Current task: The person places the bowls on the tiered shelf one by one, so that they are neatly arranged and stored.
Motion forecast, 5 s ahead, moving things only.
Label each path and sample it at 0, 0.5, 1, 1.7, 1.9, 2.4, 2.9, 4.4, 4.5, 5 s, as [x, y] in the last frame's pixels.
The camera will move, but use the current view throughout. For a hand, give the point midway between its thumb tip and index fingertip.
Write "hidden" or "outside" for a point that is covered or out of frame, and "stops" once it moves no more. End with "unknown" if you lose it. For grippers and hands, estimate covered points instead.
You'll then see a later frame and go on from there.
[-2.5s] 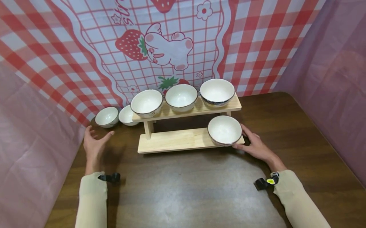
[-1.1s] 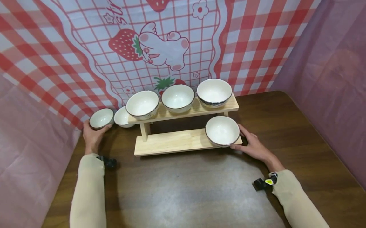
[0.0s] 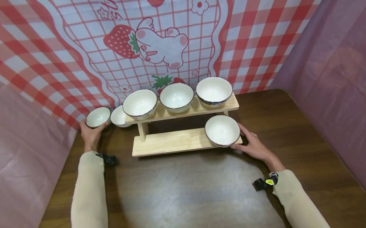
pale green-white bowl with dark rim: [98, 118] [98, 118] [99, 118] [98, 118] [98, 118] [96, 120] [94, 123] [95, 134] [98, 135] [108, 138]
left hand: [101, 121] [102, 120] [103, 118] [103, 119] [102, 119] [101, 121] [98, 124] [98, 137] [100, 137] [109, 141]

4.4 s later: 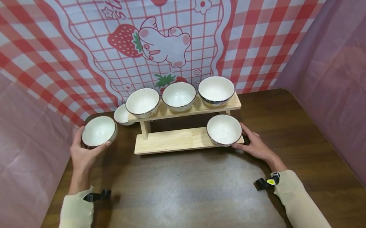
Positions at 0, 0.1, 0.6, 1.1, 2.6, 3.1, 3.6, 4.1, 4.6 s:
pale green-white bowl with dark rim: [99, 132] [101, 132] [111, 136] [121, 138] [157, 137] [170, 136] [180, 135] [184, 134] [185, 134]
left hand: [101, 134] [103, 135] [112, 139] [123, 141] [157, 139] [170, 137] [180, 135] [185, 134] [186, 135]

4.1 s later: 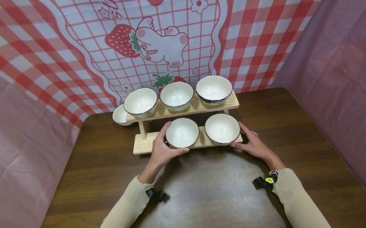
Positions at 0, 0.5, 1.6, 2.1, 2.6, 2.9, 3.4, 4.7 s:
left hand: [183, 134] [184, 134] [183, 133] [176, 136] [164, 137] [153, 138] [130, 138] [117, 125]

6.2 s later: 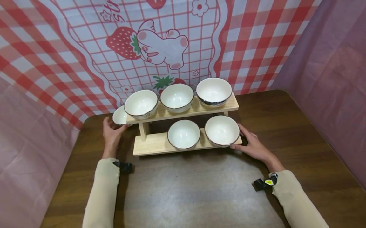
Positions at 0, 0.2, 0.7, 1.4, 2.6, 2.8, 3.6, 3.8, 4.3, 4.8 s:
white bowl with patterned outside: [123, 116] [123, 116] [123, 116] [123, 115] [123, 115] [123, 116] [119, 117] [117, 119] [113, 123] [109, 127]
left hand: [122, 120] [123, 120] [128, 117] [129, 116] [129, 116] [129, 116] [123, 118] [121, 119] [115, 124] [110, 128]

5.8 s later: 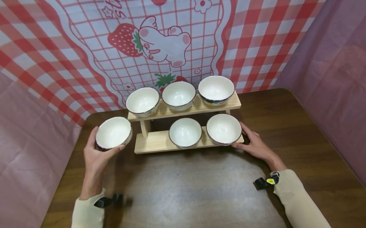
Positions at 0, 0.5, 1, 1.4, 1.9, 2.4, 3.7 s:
white bowl with patterned outside: [114, 133] [122, 138] [132, 140] [141, 140] [145, 139] [148, 138] [149, 137]
left hand: [114, 135] [123, 140] [132, 143] [141, 142] [145, 140] [148, 139] [149, 139]

